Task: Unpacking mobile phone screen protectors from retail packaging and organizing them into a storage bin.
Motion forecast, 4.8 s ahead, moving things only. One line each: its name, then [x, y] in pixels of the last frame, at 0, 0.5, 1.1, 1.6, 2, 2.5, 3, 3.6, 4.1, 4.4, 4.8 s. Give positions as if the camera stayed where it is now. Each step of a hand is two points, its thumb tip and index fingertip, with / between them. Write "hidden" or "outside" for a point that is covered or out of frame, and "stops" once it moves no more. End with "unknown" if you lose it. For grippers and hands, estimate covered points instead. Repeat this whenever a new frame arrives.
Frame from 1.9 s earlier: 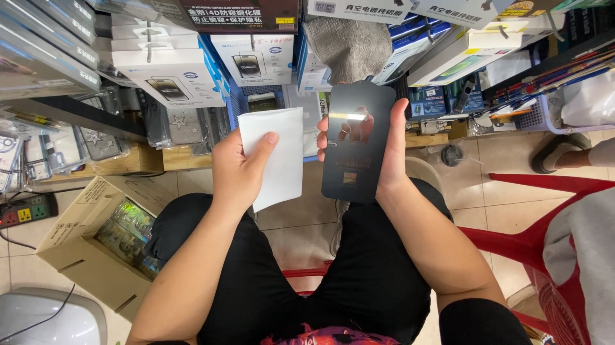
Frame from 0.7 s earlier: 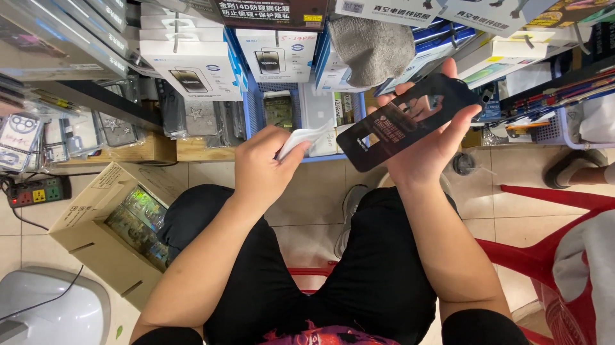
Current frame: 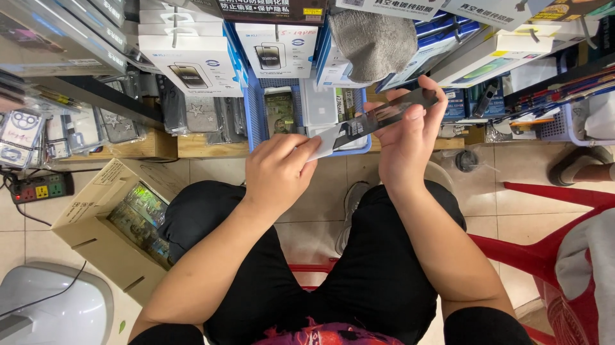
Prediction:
black glass screen protector with gorilla print: [377, 117] [319, 123] hidden hidden hidden hidden hidden hidden hidden hidden hidden
white translucent sleeve: [325, 144] [306, 164] [301, 177] [297, 186] [272, 179] [301, 166] [318, 192] [234, 199] [264, 131] [259, 116] [252, 105]
left hand: [311, 143]/[319, 142] [315, 142]/[309, 158] [321, 145]/[313, 155] [296, 130]/[301, 153] [220, 87]/[253, 103] [285, 131]/[279, 153] [320, 142]/[302, 157] [207, 136]/[227, 153] [207, 146]/[204, 137] [304, 226]/[305, 206] [312, 230]/[315, 211]
right hand: [416, 108]/[422, 84] [331, 143]/[331, 119] [324, 145]/[326, 140] [331, 134]/[319, 141] [280, 200]/[283, 214] [290, 180]/[284, 172] [330, 135]/[328, 143] [273, 216]/[276, 228] [292, 144]/[295, 148] [279, 134]/[285, 135] [284, 138]/[288, 119]

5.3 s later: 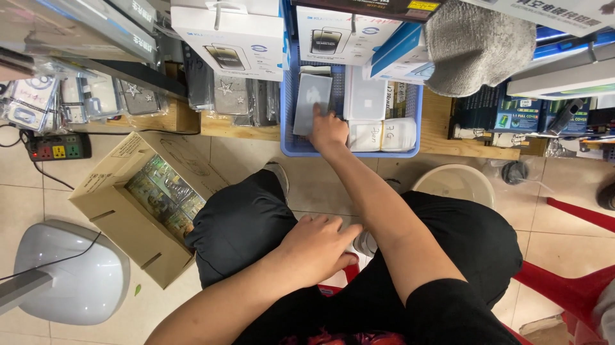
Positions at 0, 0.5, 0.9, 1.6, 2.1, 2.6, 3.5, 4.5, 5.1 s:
white translucent sleeve: [311, 103] [319, 104] [344, 146] stops
white translucent sleeve: [366, 96] [366, 96] [367, 91] [343, 128] [383, 192] [391, 208] [430, 303] [360, 251] [346, 247]
black glass screen protector with gorilla print: hidden hidden hidden hidden hidden [410, 142] [474, 215] [400, 242] [389, 250]
left hand: [353, 259]/[357, 230] [350, 255]/[353, 226] [351, 257]/[351, 228] [346, 205]/[334, 177] [368, 157]/[434, 139] [411, 213]/[465, 217] [451, 287]/[490, 281] [384, 184]/[448, 218] [369, 184]/[432, 209]
right hand: [308, 137]/[317, 106] [323, 131]/[319, 110] [352, 103]/[388, 90] [345, 142]/[350, 136] [381, 220]/[366, 223] [368, 236]/[360, 231] [550, 196]/[472, 146] [461, 179]/[394, 158] [467, 240]/[435, 159]

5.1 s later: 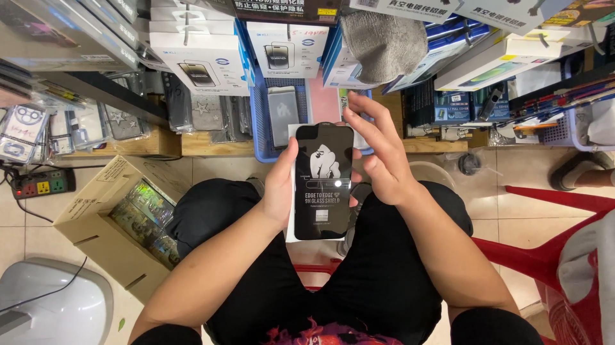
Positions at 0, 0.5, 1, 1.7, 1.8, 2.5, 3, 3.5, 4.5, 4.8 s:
white translucent sleeve: [291, 187] [279, 178] [256, 185] [287, 128] [283, 126] [262, 220] [293, 130] [276, 227] [267, 215] [277, 182]
black glass screen protector with gorilla print: [322, 181] [309, 172] [279, 149] [315, 178] [313, 177] [285, 159] [316, 184] [294, 164] [280, 151] [293, 156]
left hand: [298, 129]/[349, 146] [277, 122]/[325, 117] [225, 97]/[296, 95] [292, 134]/[342, 141] [285, 129]/[338, 135] [244, 111]/[310, 119] [292, 138]/[345, 149] [248, 112]/[319, 120] [239, 108]/[303, 110] [250, 112]/[316, 117]
right hand: [372, 160]/[345, 109] [324, 205]/[300, 153] [305, 263]/[272, 220] [330, 181]/[322, 121] [322, 197]/[306, 140] [319, 248]/[282, 212] [358, 174]/[334, 123] [298, 250]/[267, 209] [312, 215]/[322, 207] [289, 259]/[262, 223]

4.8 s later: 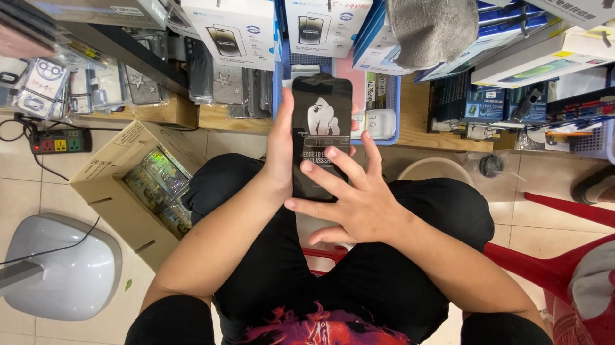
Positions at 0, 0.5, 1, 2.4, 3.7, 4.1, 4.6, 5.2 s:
white translucent sleeve: [303, 163] [322, 112] [342, 127] [311, 156] [281, 155] [306, 179] [310, 174] [292, 153]
black glass screen protector with gorilla print: [322, 138] [338, 164] [349, 179] [345, 156] [292, 109] [292, 116] [290, 115] [307, 125]
left hand: [283, 86]/[351, 99] [322, 115]/[355, 109] [346, 130]/[377, 129] [316, 111]/[372, 117] [234, 73]/[261, 43] [233, 79]/[271, 51] [233, 81]/[269, 54] [262, 85]/[286, 60]
right hand: [308, 244]/[285, 204] [344, 209]/[318, 156] [367, 182]/[359, 117] [376, 156]/[386, 93] [341, 229]/[316, 174] [353, 218]/[334, 165] [354, 217]/[340, 159] [348, 242]/[319, 190]

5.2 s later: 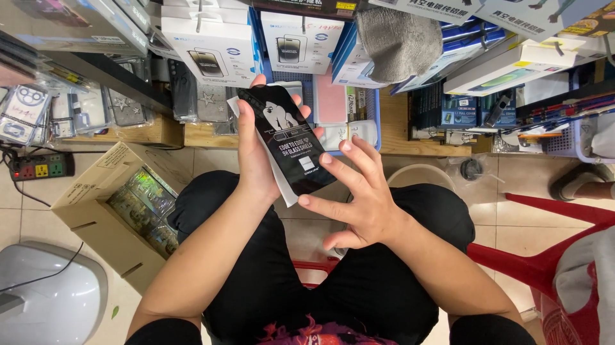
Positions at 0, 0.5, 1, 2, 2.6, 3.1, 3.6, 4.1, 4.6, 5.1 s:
white translucent sleeve: [274, 168] [305, 167] [326, 166] [309, 148] [313, 145] [317, 145] [319, 153] [318, 157] [327, 137] [340, 146]
black glass screen protector with gorilla print: [287, 140] [326, 165] [344, 175] [398, 152] [396, 150] [395, 148] [398, 153] [393, 152] [423, 130] [403, 126]
left hand: [241, 105]/[264, 80] [313, 143]/[321, 104] [364, 191]/[349, 114] [304, 127]/[316, 121] [308, 138]/[313, 123] [316, 137]/[313, 126] [324, 127]/[320, 135] [325, 130]/[320, 139] [324, 141]/[316, 145] [326, 147]/[337, 144]
right hand: [331, 251]/[300, 202] [344, 220]/[314, 173] [379, 150]/[367, 118] [456, 128]/[397, 128] [450, 121]/[391, 116] [451, 118]/[388, 122] [450, 125]/[395, 131] [444, 126]/[375, 119] [490, 120]/[472, 76] [440, 121]/[446, 89]

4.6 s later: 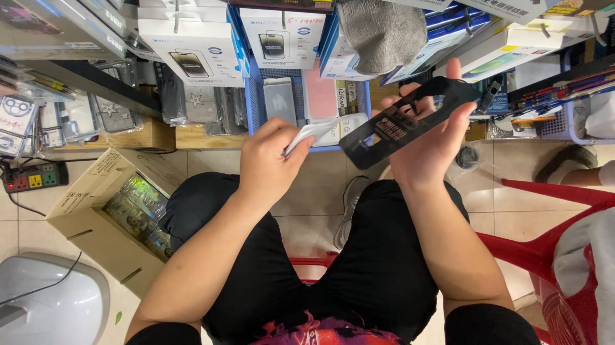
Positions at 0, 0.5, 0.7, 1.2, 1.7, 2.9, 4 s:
white translucent sleeve: [311, 133] [325, 142] [322, 144] [319, 172] [321, 172] [333, 169] [270, 138]
black glass screen protector with gorilla print: [407, 122] [386, 118] [344, 123] hidden hidden hidden hidden
left hand: [309, 138]/[301, 142] [312, 143]/[322, 140] [322, 145]/[320, 146] [327, 143]/[325, 146] [329, 143]/[325, 141] [328, 151]/[315, 162] [215, 79]/[246, 83]
right hand: [472, 108]/[454, 64] [421, 111]/[428, 78] [371, 131]/[371, 96] [331, 151]/[330, 125] [332, 148]/[333, 123] [363, 124]/[354, 146] [299, 177]/[297, 190]

